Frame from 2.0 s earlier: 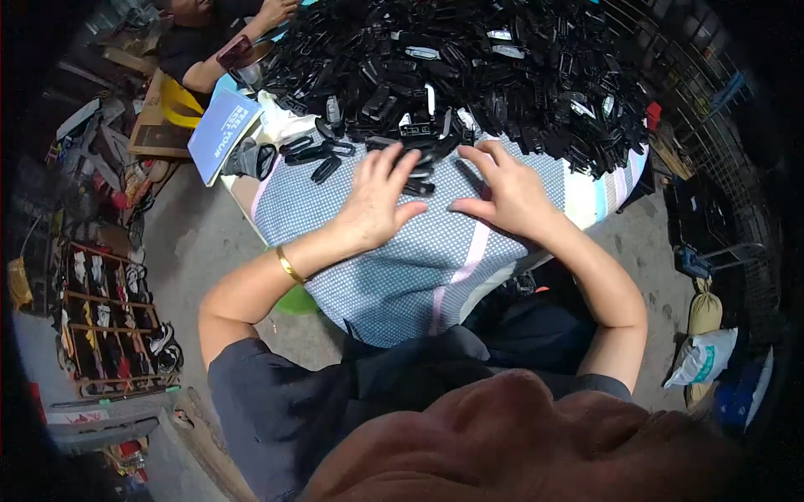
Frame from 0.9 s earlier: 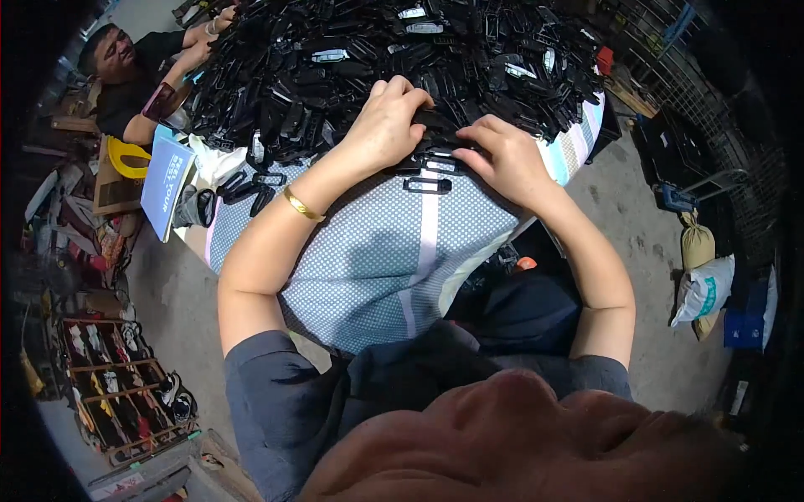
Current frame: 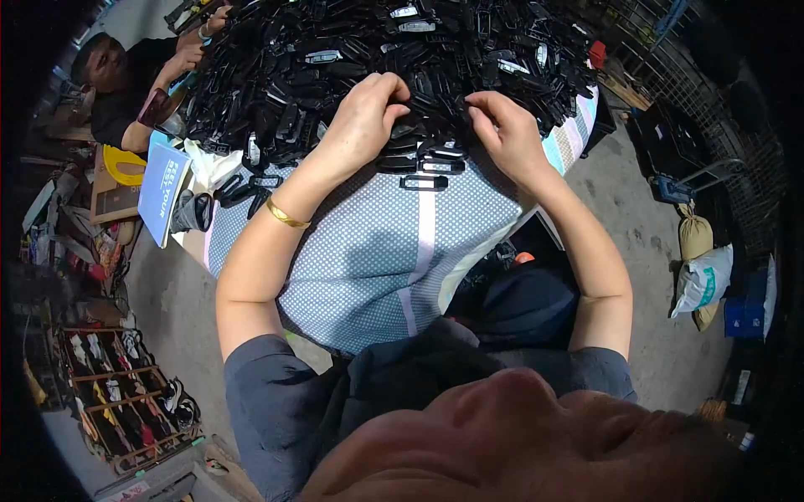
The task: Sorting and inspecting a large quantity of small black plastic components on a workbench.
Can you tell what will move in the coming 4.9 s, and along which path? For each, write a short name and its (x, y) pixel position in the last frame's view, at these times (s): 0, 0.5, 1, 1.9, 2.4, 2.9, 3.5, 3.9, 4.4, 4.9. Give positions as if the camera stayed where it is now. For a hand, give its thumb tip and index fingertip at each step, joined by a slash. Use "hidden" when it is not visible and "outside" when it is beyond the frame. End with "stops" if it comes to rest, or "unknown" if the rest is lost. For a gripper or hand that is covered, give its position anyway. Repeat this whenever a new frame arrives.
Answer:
black plastic clip: hidden (441, 118) (445, 128) (452, 227) stops
black plastic clip: hidden hidden hidden hidden hidden (440, 118) (441, 121) (449, 134) (442, 153) (438, 214)
left hand: (400, 109)/(402, 90) (437, 129)/(431, 82) (433, 122)/(450, 107) (448, 173)/(440, 151) (414, 115)/(413, 95) (432, 127)/(442, 111) (438, 128)/(440, 104) (434, 128)/(451, 114) (433, 122)/(449, 95) (403, 165)/(406, 149)
right hand: (472, 111)/(470, 98) (456, 125)/(454, 112) (442, 152)/(447, 139) (459, 167)/(450, 149) (463, 145)/(465, 139) (457, 139)/(453, 124) (453, 145)/(449, 117) (443, 157)/(446, 140) (444, 178)/(451, 162) (425, 195)/(429, 183)

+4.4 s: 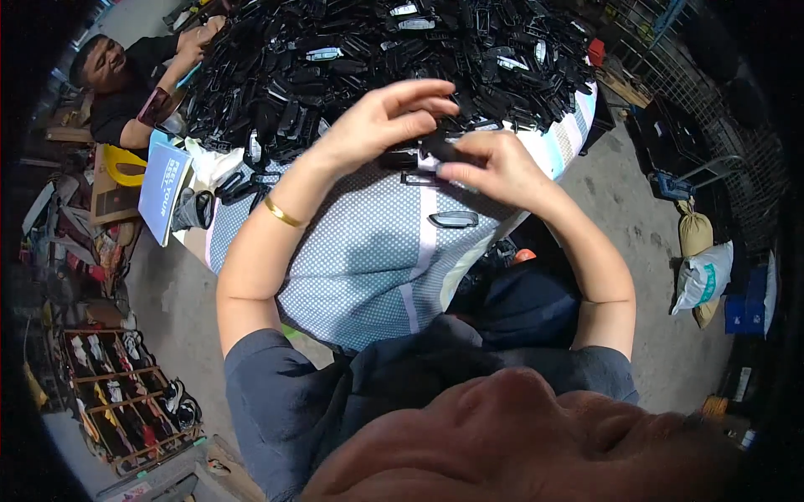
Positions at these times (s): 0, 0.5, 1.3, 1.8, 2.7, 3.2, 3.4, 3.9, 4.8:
black plastic clip: (442, 148) (440, 210) stops
black plastic clip: hidden hidden (442, 122) (441, 121) (446, 131) (424, 201) stops
black plastic clip: hidden hidden hidden hidden hidden (407, 139) (414, 131) (434, 107) (443, 122)
left hand: (433, 117)/(449, 91) (404, 161)/(407, 145) (426, 114)/(441, 108) (431, 122)/(436, 103) (431, 118)/(447, 106) (408, 155)/(404, 133) (404, 150)/(405, 132) (429, 122)/(424, 100) (427, 115)/(442, 100)
right hand: (445, 173)/(451, 158) (426, 191)/(430, 178) (462, 117)/(445, 110) (453, 123)/(448, 117) (434, 153)/(444, 142) (443, 157)/(427, 144) (457, 127)/(438, 111) (445, 122)/(446, 96) (434, 142)/(441, 129)

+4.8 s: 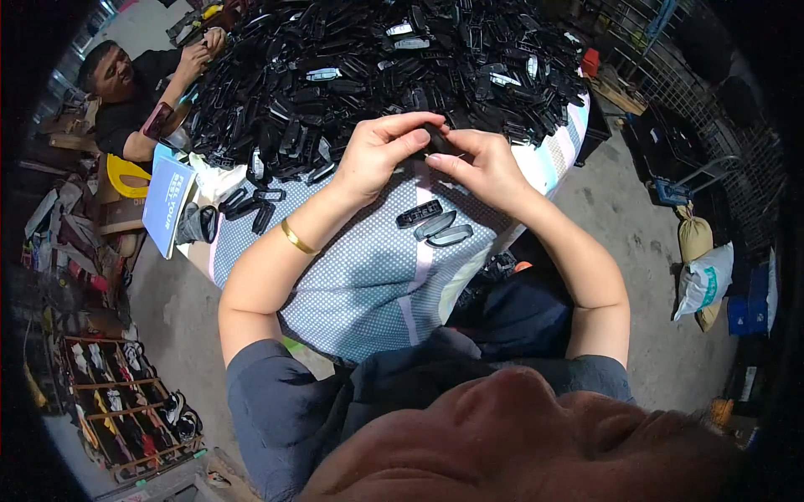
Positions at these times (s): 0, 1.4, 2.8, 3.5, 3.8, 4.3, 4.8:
black plastic clip: (436, 139) (415, 195) stops
black plastic clip: hidden (462, 118) (464, 183) (471, 212) stops
black plastic clip: hidden hidden hidden (494, 136) (479, 126) (467, 119) (466, 131)
left hand: (421, 133)/(435, 118) (453, 130)/(454, 108) (466, 199)/(469, 179) (427, 108)/(431, 90) (457, 123)/(457, 101) (461, 126)/(461, 107) (457, 121)/(470, 111)
right hand: (428, 159)/(436, 146) (474, 125)/(470, 114) (480, 155)/(474, 134) (484, 146)/(482, 119) (492, 150)/(487, 128) (474, 137)/(476, 113) (456, 149)/(459, 143)

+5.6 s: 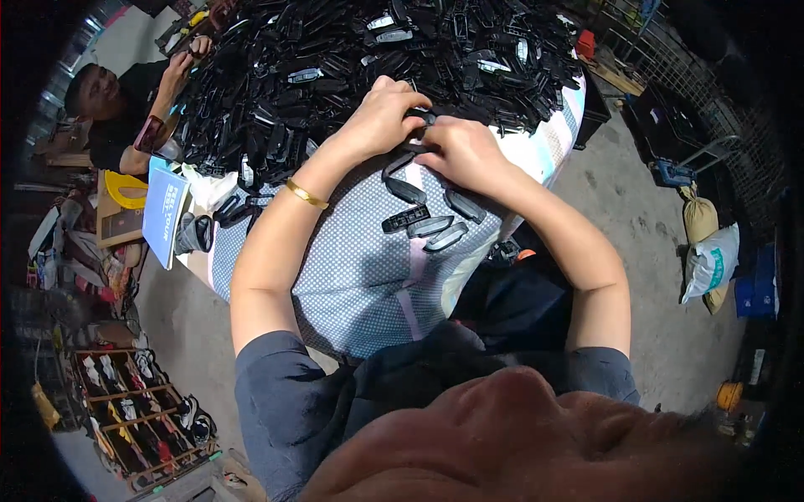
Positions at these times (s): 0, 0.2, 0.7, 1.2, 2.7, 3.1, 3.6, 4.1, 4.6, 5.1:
black plastic clip: hidden hidden (441, 116) (457, 107) (450, 142) (439, 189) stops
black plastic clip: hidden hidden hidden hidden hidden hidden (443, 102) (457, 116) (458, 108) (455, 108)
left hand: (418, 122)/(423, 104) (434, 138)/(436, 118) (433, 101)/(429, 85) (444, 117)/(447, 94) (421, 112)/(427, 83) (403, 140)/(409, 120) (440, 125)/(439, 108) (445, 133)/(448, 113) (444, 122)/(446, 100) (441, 117)/(441, 96)
right hand: (423, 163)/(426, 143) (462, 148)/(478, 134) (481, 160)/(452, 153) (468, 123)/(465, 100) (457, 161)/(458, 143) (410, 170)/(403, 152) (448, 115)/(457, 106) (466, 112)/(458, 80) (469, 110)/(464, 89) (460, 124)/(468, 108)

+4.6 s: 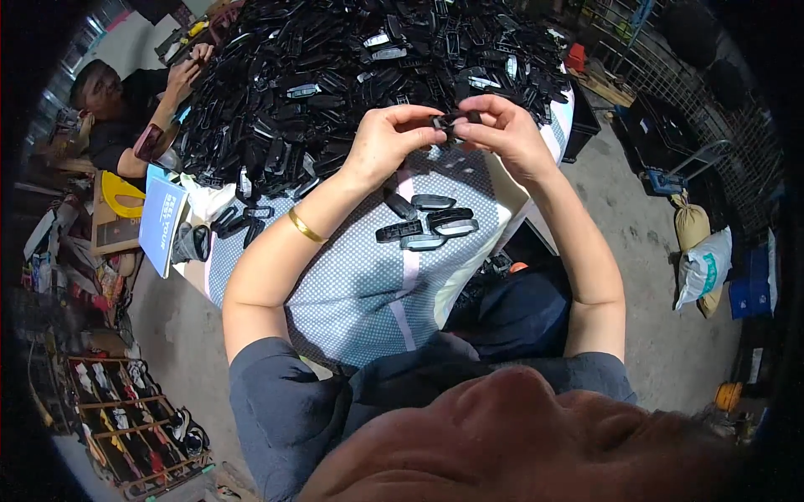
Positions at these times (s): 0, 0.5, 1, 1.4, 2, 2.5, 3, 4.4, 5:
black plastic clip: (450, 123) (447, 124) (449, 127) (445, 135) (445, 164) (445, 188) stops
black plastic clip: hidden hidden hidden hidden hidden (433, 112) (429, 117) (413, 179) (413, 179)
black plastic clip: hidden hidden hidden hidden hidden hidden hidden (420, 144) (437, 119)
left hand: (437, 137)/(438, 116) (434, 132)/(434, 112) (433, 125)/(446, 105) (434, 127)/(447, 114) (387, 134)/(398, 118) (421, 117)/(424, 95) (420, 119)/(422, 98) (412, 153)/(409, 140) (419, 118)/(423, 108)
right hand: (461, 125)/(456, 105) (452, 139)/(460, 123) (439, 147)/(441, 125) (434, 154)/(445, 145) (392, 170)/(388, 152) (445, 113)/(434, 98) (444, 115)/(432, 106) (412, 164)/(422, 144) (451, 110)/(447, 96)

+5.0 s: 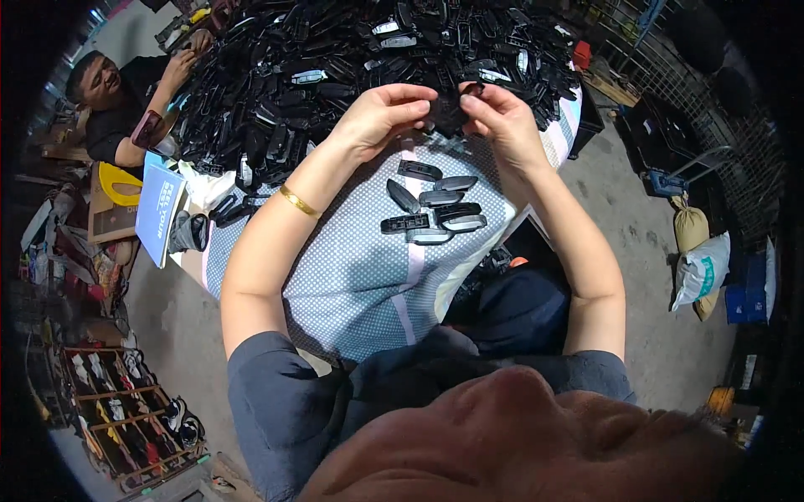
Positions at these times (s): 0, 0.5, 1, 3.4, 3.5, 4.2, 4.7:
left hand: (427, 109)/(431, 98) (439, 115)/(436, 80) (444, 114)/(439, 80) (493, 148)/(523, 107) (490, 149)/(520, 107) (461, 162)/(480, 104) (494, 161)/(514, 136)
right hand: (461, 102)/(457, 88) (450, 119)/(455, 96) (445, 125)/(454, 99) (502, 95)/(500, 70) (497, 96)/(495, 71) (474, 102)/(461, 82) (515, 81)/(540, 60)

